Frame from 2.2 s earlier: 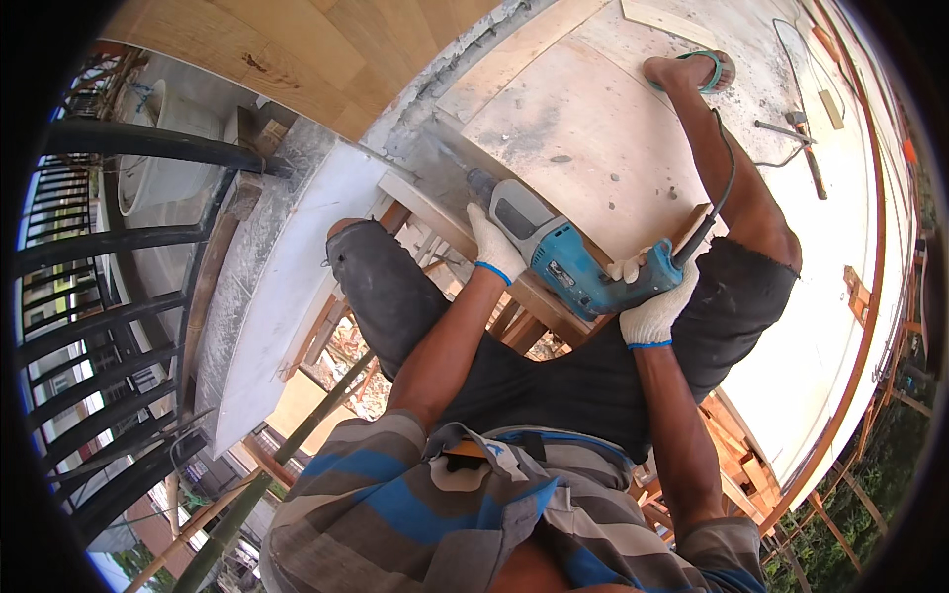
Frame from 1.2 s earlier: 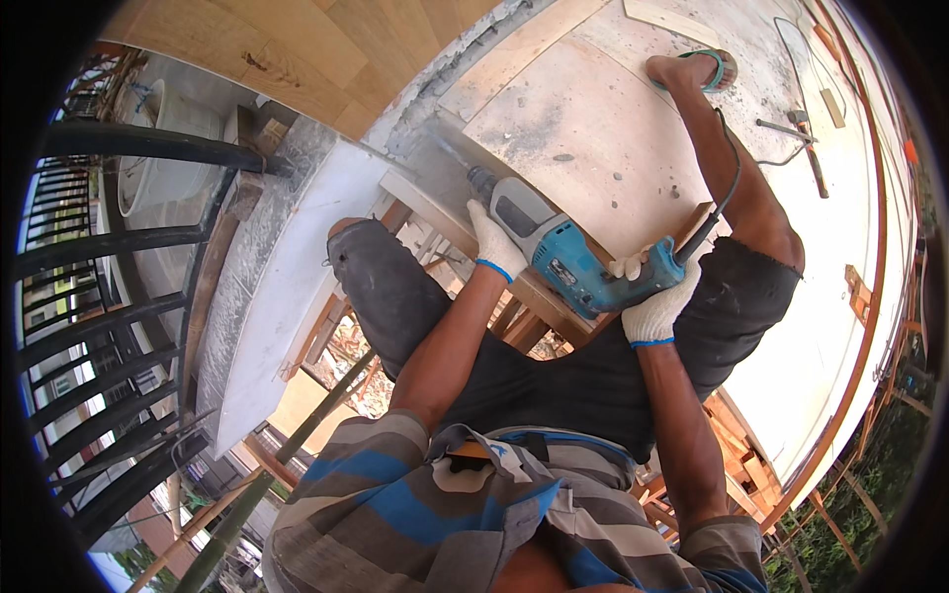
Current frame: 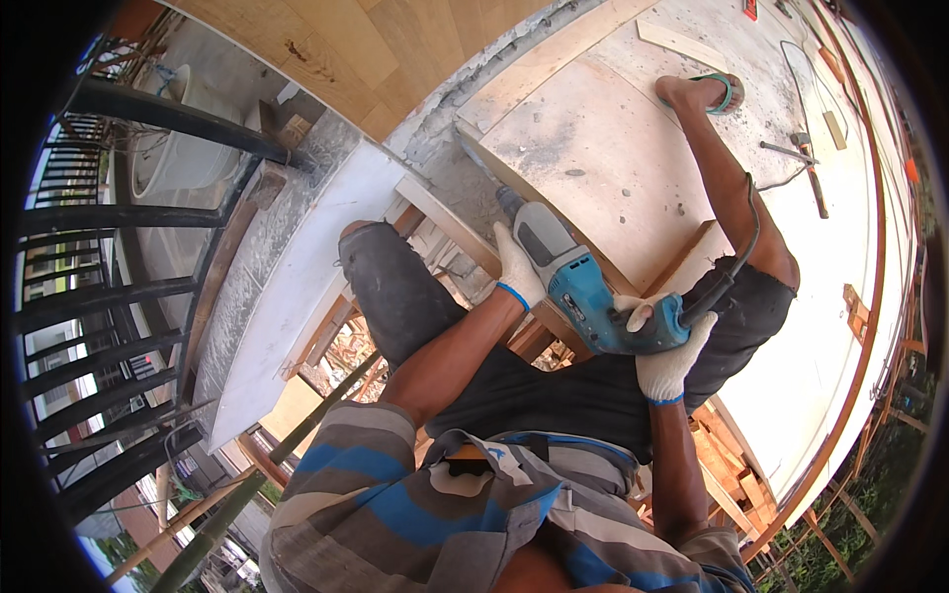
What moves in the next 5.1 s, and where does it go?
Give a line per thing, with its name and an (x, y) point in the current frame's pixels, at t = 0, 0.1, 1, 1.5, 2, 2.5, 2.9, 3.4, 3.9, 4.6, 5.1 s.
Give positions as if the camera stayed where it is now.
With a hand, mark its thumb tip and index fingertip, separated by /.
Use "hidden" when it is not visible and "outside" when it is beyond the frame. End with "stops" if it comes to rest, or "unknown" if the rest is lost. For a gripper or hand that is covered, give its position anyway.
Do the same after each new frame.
blue and gray corded rotary hammer drill: (572, 282) (571, 279) (572, 261) (574, 258) (573, 257) (573, 256) (570, 252) stops
left hand: (495, 221)/(552, 216) (493, 220)/(550, 214) (481, 209)/(540, 195) (483, 208)/(540, 195) (481, 206)/(541, 195) (486, 202)/(542, 194) (481, 201)/(541, 192) (484, 201)/(540, 194) (479, 200)/(536, 191) stops
right hand: (716, 311)/(653, 312) (715, 307)/(652, 307) (713, 278)/(648, 266) (717, 268)/(666, 256) (717, 266)/(668, 252) (717, 265)/(667, 251) (716, 263)/(666, 245) (713, 261)/(664, 245) stops

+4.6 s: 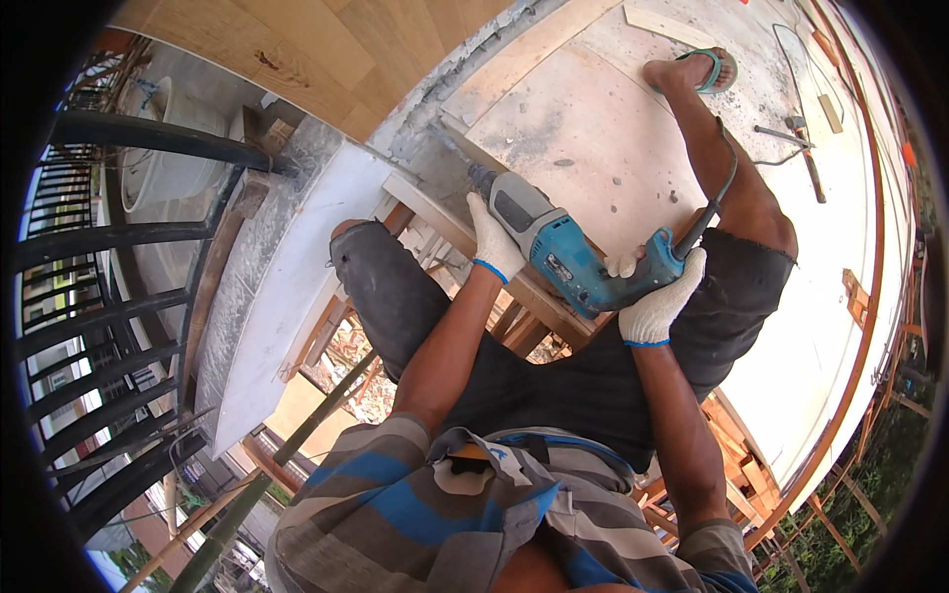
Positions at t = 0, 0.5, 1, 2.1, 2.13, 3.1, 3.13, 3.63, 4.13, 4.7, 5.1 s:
blue and gray corded rotary hammer drill: (555, 245) (555, 244) (555, 243) (556, 266) (559, 268) (569, 255) (571, 255) (552, 242) (547, 269) (529, 263) (543, 252)
left hand: (466, 194)/(522, 181) (469, 192)/(522, 182) (466, 191)/(523, 181) (473, 206)/(531, 201) (475, 207)/(534, 202) (485, 196)/(539, 188) (485, 196)/(539, 188) (470, 195)/(526, 184) (475, 204)/(529, 201) (467, 202)/(522, 203) (476, 198)/(527, 200)
right hand: (702, 250)/(653, 235) (702, 249)/(653, 234) (701, 247)/(651, 234) (698, 307)/(635, 274) (700, 312)/(637, 277) (710, 298)/(638, 262) (712, 296)/(640, 260) (685, 260)/(623, 233) (690, 334)/(617, 295) (607, 333)/(572, 302) (638, 315)/(591, 285)

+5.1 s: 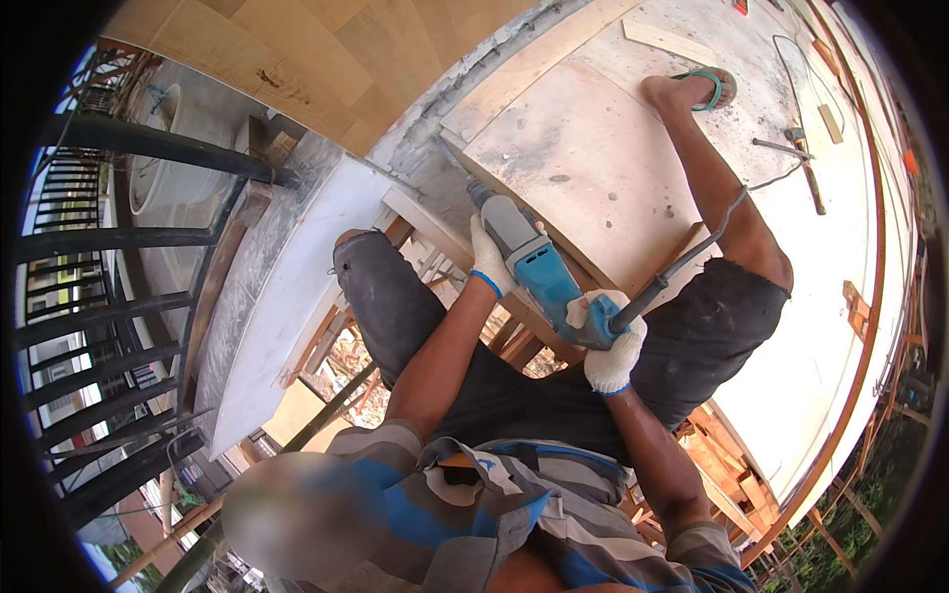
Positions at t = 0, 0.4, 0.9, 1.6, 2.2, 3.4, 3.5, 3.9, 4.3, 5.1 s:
right hand: (628, 331)/(584, 300) (670, 304)/(620, 284) (685, 299)/(631, 277) (688, 291)/(632, 271) (686, 291)/(629, 272) (684, 288)/(631, 271) (684, 288)/(630, 272) (684, 288)/(631, 274) (682, 285)/(630, 271) (679, 282)/(628, 273)

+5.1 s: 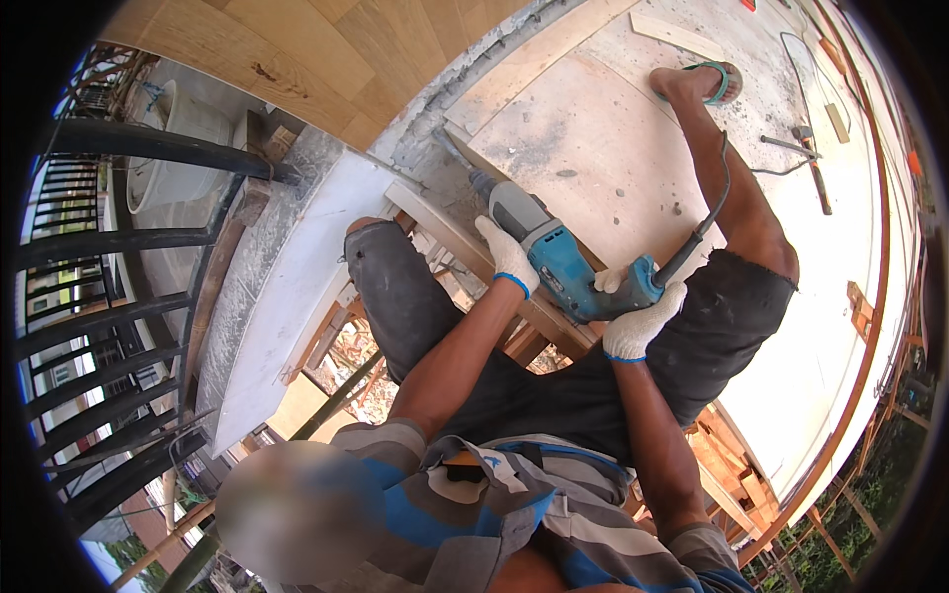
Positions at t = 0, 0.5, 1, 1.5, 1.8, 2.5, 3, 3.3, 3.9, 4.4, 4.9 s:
blue and gray corded rotary hammer drill: (553, 254) (550, 253) (546, 246) (550, 250) (546, 257) (550, 261) (506, 229) (515, 177) (540, 146) (555, 155) (531, 133)
left hand: (477, 217)/(524, 200) (475, 213)/(524, 198) (471, 211)/(522, 197) (469, 208)/(524, 195) (474, 208)/(527, 202) (461, 198)/(527, 187) (426, 184)/(505, 166) (405, 160)/(490, 127) (430, 136)/(512, 110) (449, 136)/(521, 112) (434, 116)/(508, 92)
right hand: (686, 281)/(634, 271) (678, 283)/(624, 269) (652, 259)/(606, 270) (682, 261)/(625, 258) (659, 288)/(610, 286) (753, 290)/(666, 269) (657, 201)/(590, 163) (649, 24)/(582, 45) outside/(613, 5) (655, 97)/(735, 50) (650, 174)/(614, 119)

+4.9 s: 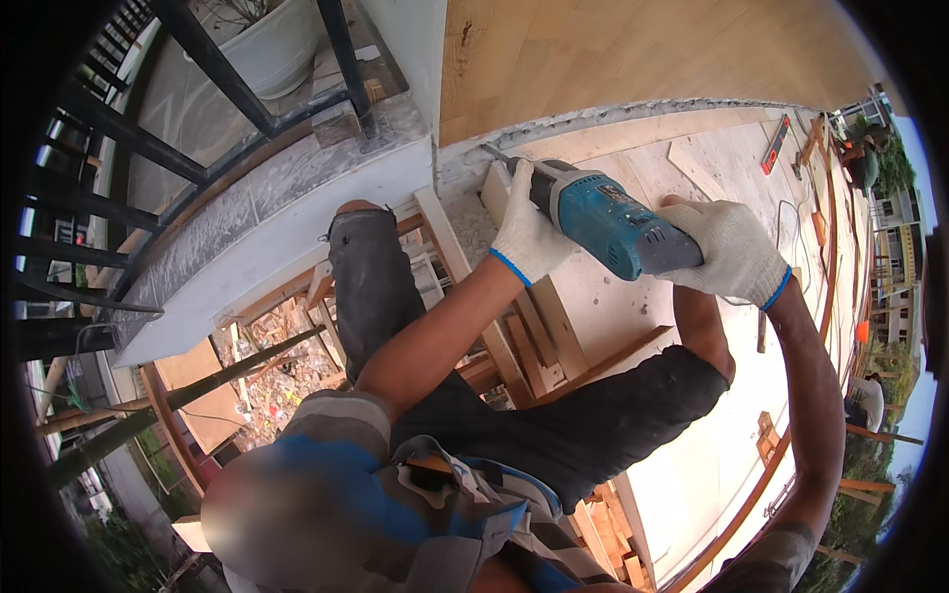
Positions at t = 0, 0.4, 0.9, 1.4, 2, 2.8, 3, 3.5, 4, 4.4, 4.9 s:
blue and gray corded rotary hammer drill: (593, 208) (571, 233) (605, 196) (528, 268) (547, 263) (583, 225) (598, 195) (546, 272) (528, 278) (513, 282) (484, 271)
left hand: (519, 154)/(580, 167) (509, 185)/(576, 195) (546, 159)/(611, 167) (473, 231)/(544, 244) (479, 225)/(556, 237) (510, 186)/(588, 199) (521, 162)/(604, 174) (490, 226)/(560, 248) (485, 248)/(546, 261) (502, 261)/(541, 262) (469, 243)/(515, 241)
right hand: (669, 271)/(661, 226) (621, 320)/(630, 273) (646, 256)/(639, 278) (527, 370)/(548, 342) (552, 363)/(570, 342) (598, 307)/(605, 314) (620, 259)/(620, 284) (538, 367)/(555, 345) (539, 382)/(563, 333) (528, 394)/(561, 331) (497, 378)/(529, 306)

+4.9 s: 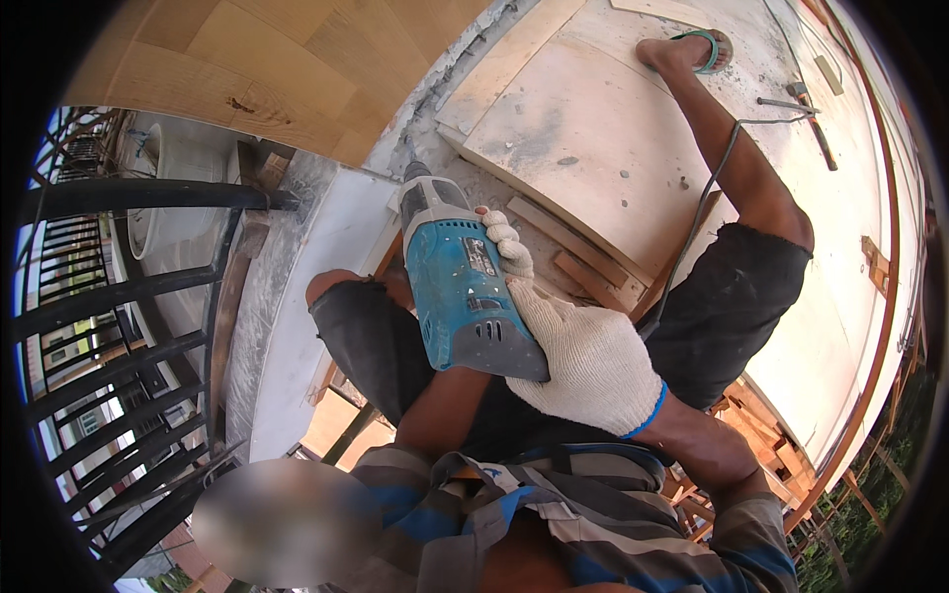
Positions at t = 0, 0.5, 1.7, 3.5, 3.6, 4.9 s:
blue and gray corded rotary hammer drill: (452, 267) (440, 268) (426, 312) (506, 300) (509, 298) (498, 295)
left hand: (431, 241)/(478, 207) (431, 232)/(463, 202) (378, 365)/(416, 322) (437, 302)/(529, 283) (439, 301)/(532, 282) (450, 268)/(522, 247)
right hand: (514, 372)/(510, 283) (495, 368)/(496, 287) (489, 387)/(474, 338) (561, 393)/(562, 326) (565, 393)/(566, 325) (554, 369)/(545, 306)

